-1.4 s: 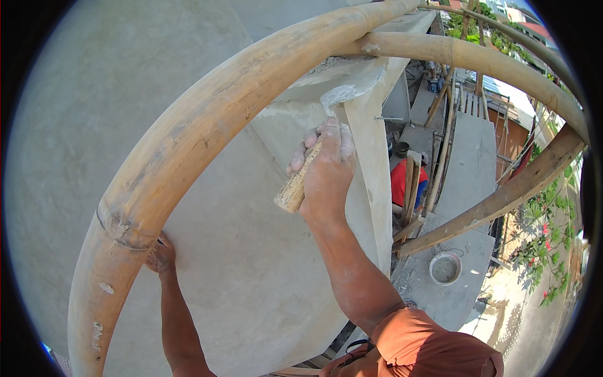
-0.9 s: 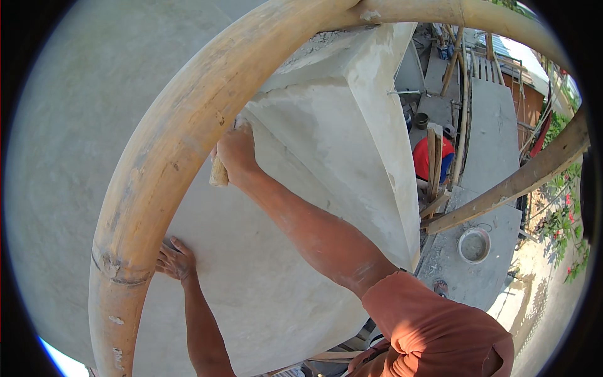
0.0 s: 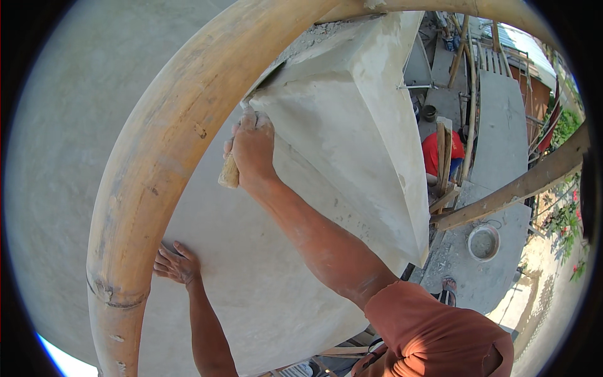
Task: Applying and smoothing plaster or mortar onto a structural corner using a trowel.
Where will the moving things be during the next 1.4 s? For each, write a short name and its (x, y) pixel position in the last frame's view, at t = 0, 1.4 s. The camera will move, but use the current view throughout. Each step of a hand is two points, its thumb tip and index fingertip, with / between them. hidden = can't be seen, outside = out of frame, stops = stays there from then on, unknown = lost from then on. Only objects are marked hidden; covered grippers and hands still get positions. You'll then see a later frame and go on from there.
wooden-handled metal trowel: (246, 111) (398, 200)
right hand: (245, 114)/(240, 123) (398, 230)/(395, 233)

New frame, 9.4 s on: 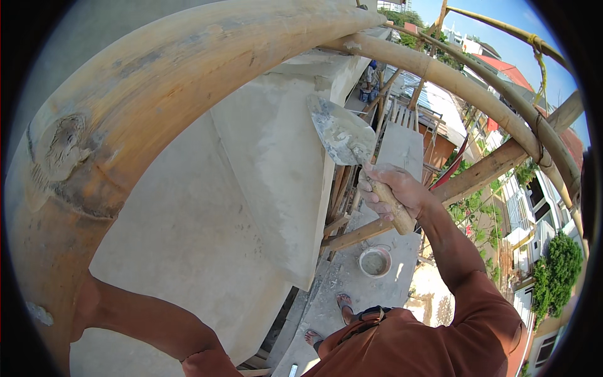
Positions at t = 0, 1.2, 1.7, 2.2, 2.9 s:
wooden-handled metal trowel: (356, 155) (311, 136) (303, 154) (294, 147) (288, 138)
right hand: (368, 164)/(373, 188) (307, 153)/(306, 177) (299, 170)/(298, 191) (294, 162)/(290, 184) (278, 158)/(277, 176)

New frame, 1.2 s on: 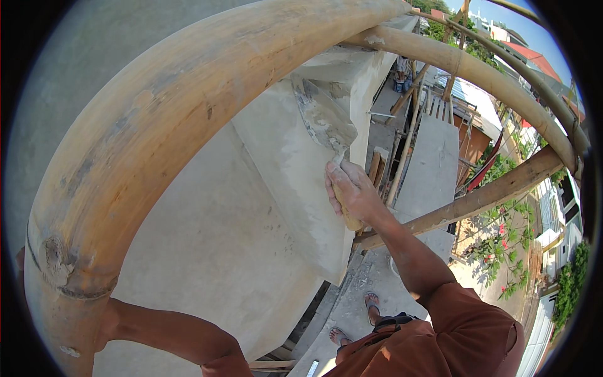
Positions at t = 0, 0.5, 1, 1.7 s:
wooden-handled metal trowel: (334, 143) (327, 161) (318, 154) (311, 145)
left hand: (65, 294)/(56, 295) (59, 302)/(54, 310) (55, 308)/(53, 321) (67, 319)/(66, 336)
right hand: (329, 163)/(330, 187) (324, 179)/(323, 199) (317, 171)/(315, 193) (300, 167)/(301, 184)

